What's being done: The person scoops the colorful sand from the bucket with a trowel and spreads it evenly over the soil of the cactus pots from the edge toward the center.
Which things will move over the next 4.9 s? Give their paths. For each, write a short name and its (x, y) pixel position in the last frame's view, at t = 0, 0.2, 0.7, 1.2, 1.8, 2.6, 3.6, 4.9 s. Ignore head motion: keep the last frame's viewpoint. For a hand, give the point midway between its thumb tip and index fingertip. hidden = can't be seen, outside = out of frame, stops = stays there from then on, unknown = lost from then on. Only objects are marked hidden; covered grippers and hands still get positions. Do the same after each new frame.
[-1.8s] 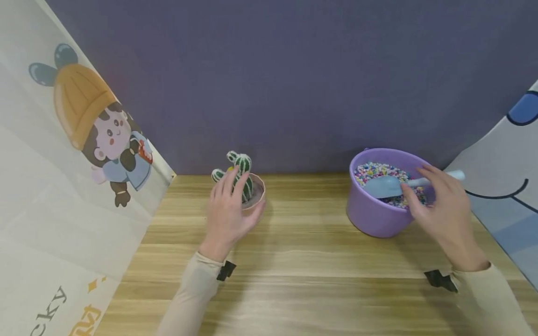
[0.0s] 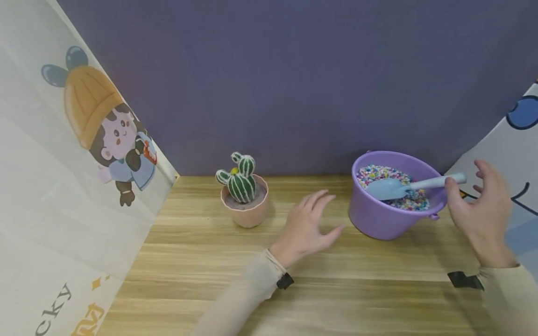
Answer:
light blue trowel: (414, 186) (414, 186) (414, 186) (413, 186) (416, 187) (417, 186) (455, 186) (426, 186)
left hand: (342, 212) (349, 212) (360, 200) (365, 190) (372, 184) stops
right hand: (472, 169) (473, 169) (461, 173) (454, 176) (457, 176) (454, 173) (499, 169) (470, 181)

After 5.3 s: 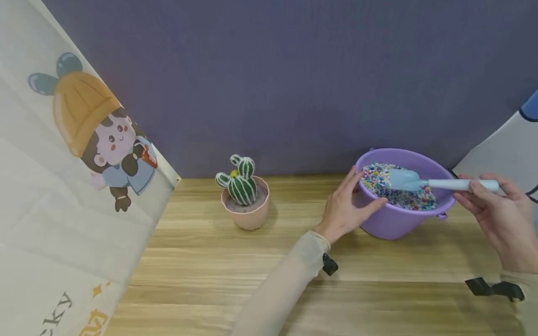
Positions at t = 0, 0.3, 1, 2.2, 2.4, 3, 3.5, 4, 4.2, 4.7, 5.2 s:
light blue trowel: (434, 184) (434, 183) (436, 181) (421, 180) (415, 181) (397, 186) (378, 191) (360, 195) (356, 195) (349, 193) (333, 192)
left hand: (378, 184) (378, 185) (374, 184) (319, 198) (311, 198) (287, 198) (272, 200) (255, 200) (248, 200) (237, 197) (238, 197)
right hand: (482, 181) (486, 181) (491, 181) (473, 179) (466, 181) (447, 186) (426, 191) (404, 193) (400, 192) (391, 190) (371, 187)

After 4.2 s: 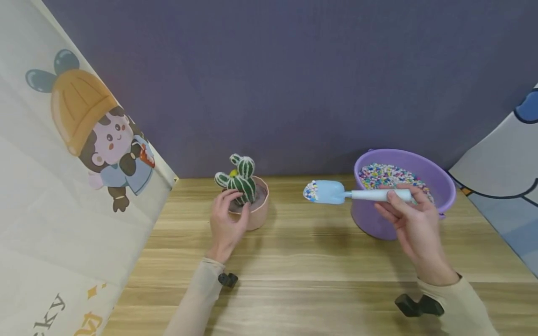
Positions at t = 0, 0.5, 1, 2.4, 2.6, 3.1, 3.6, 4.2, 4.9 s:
light blue trowel: (356, 195) (349, 192) (332, 192) (292, 184) (290, 184) (289, 182) stops
left hand: (246, 200) (235, 198) (236, 198) (238, 191) (238, 191) (238, 191) (237, 191) (240, 193) (241, 195)
right hand: (399, 192) (391, 189) (371, 187) (318, 175) (312, 175) (309, 173) (306, 171) (308, 171) (302, 171)

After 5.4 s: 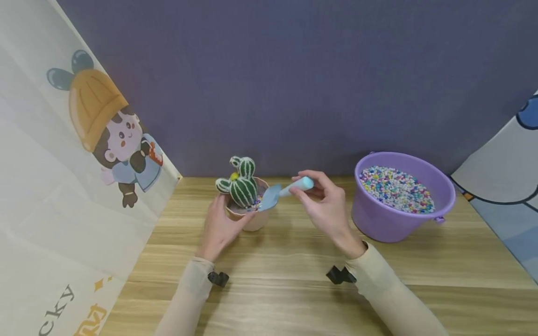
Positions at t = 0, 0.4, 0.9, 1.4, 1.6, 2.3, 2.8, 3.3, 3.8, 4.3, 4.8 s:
light blue trowel: (284, 192) (285, 193) (286, 193) (291, 192) (296, 190) (289, 190) (285, 190) (299, 185) (320, 181) (339, 178) (357, 177)
left hand: (245, 202) (245, 201) (245, 202) (244, 201) (232, 197) (225, 193) (230, 200) (227, 198) (231, 195) (250, 197) (283, 202)
right hand: (297, 184) (299, 184) (301, 183) (311, 180) (319, 176) (305, 180) (299, 185) (323, 174) (351, 169) (375, 164) (397, 163)

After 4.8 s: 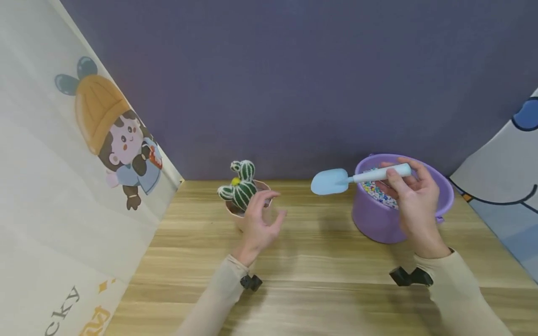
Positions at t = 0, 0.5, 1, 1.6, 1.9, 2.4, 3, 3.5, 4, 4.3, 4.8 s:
light blue trowel: (358, 178) (386, 174) (408, 175) (417, 183) (415, 186) (435, 189) (423, 187) (419, 192) (421, 189) stops
left hand: (284, 203) (309, 205) (334, 203) (352, 200) (365, 193) (377, 191) stops
right hand: (397, 165) (431, 162) (455, 167) (464, 172) (458, 174) (478, 175) (456, 176) (454, 182) (461, 182) (467, 183) (470, 182)

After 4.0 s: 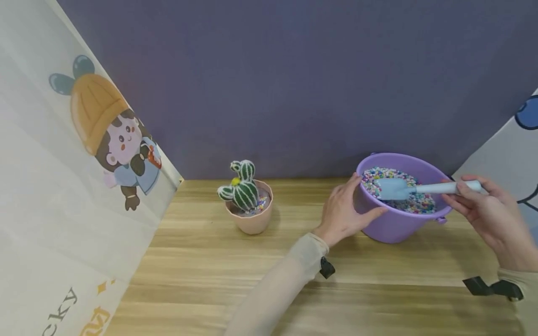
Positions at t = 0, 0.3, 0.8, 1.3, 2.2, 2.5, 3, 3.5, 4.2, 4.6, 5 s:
light blue trowel: (424, 189) (424, 187) (425, 185) (427, 182) (408, 181) (401, 184) (388, 186) (374, 186) (355, 189) (343, 191) (330, 196)
left hand: (378, 192) (378, 192) (377, 192) (374, 191) (334, 188) (328, 189) (317, 190) (306, 191) (286, 194) (267, 199) (249, 209)
right hand: (465, 182) (471, 183) (473, 182) (479, 182) (461, 182) (452, 184) (436, 186) (419, 188) (398, 189) (386, 189) (367, 191)

